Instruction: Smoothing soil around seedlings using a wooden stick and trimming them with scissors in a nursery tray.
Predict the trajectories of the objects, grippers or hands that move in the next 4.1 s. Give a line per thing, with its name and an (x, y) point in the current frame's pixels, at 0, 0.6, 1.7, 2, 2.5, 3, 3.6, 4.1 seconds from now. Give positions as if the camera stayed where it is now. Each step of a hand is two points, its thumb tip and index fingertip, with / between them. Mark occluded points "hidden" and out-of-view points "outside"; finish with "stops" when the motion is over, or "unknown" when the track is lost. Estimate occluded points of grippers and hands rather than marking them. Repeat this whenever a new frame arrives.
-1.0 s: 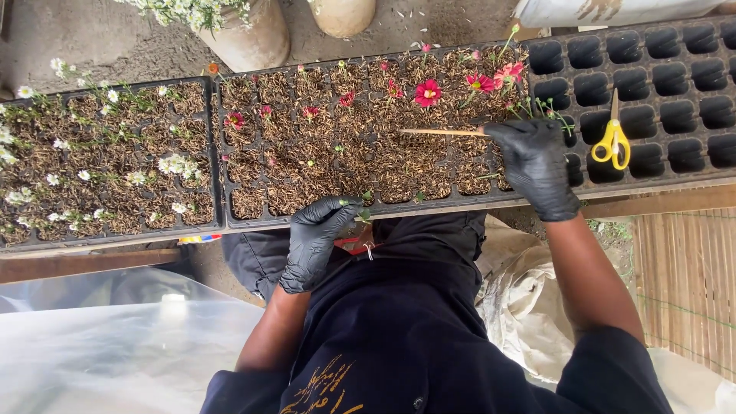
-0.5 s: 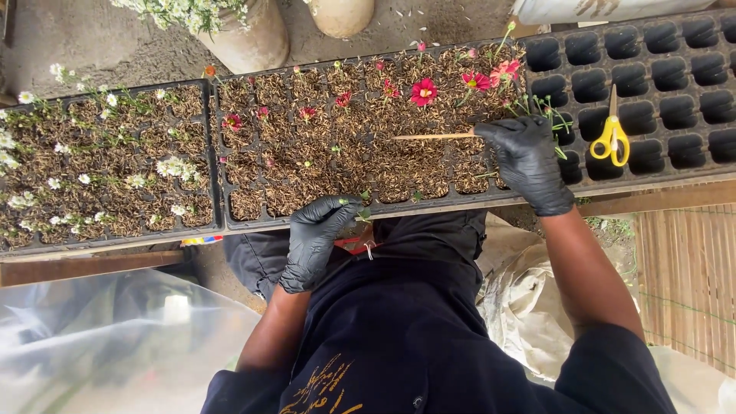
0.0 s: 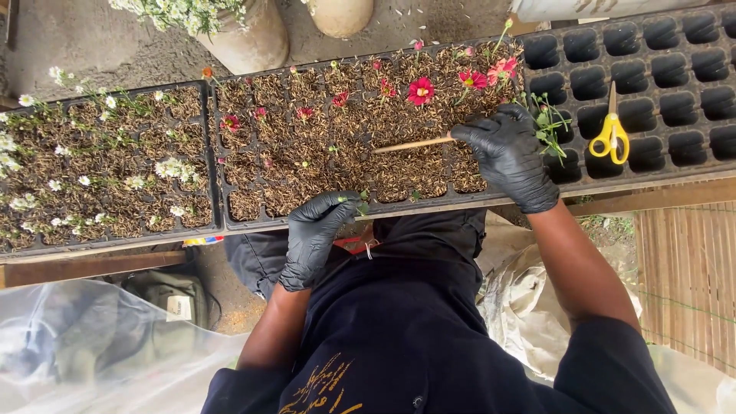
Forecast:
wooden stick: (416, 144) (432, 157) (384, 164) (376, 160) (377, 160) (382, 140) stops
small green cutting with bud: (342, 199) (325, 193) (313, 195) (311, 196) (314, 196) (320, 188) (330, 173) (341, 167)
left hand: (359, 201)/(356, 195) (341, 191)/(337, 186) (332, 196)/(326, 190) (329, 196)/(325, 190) (334, 197)/(330, 192) (337, 190)/(333, 186) (344, 178)/(342, 174) (352, 173)/(351, 171)
right hand: (466, 134)/(445, 130) (485, 136)/(472, 150) (435, 153)/(410, 151) (426, 153)/(401, 146) (436, 157)/(411, 147) (435, 139)/(410, 133) (450, 137)/(418, 124) (436, 139)/(412, 130)

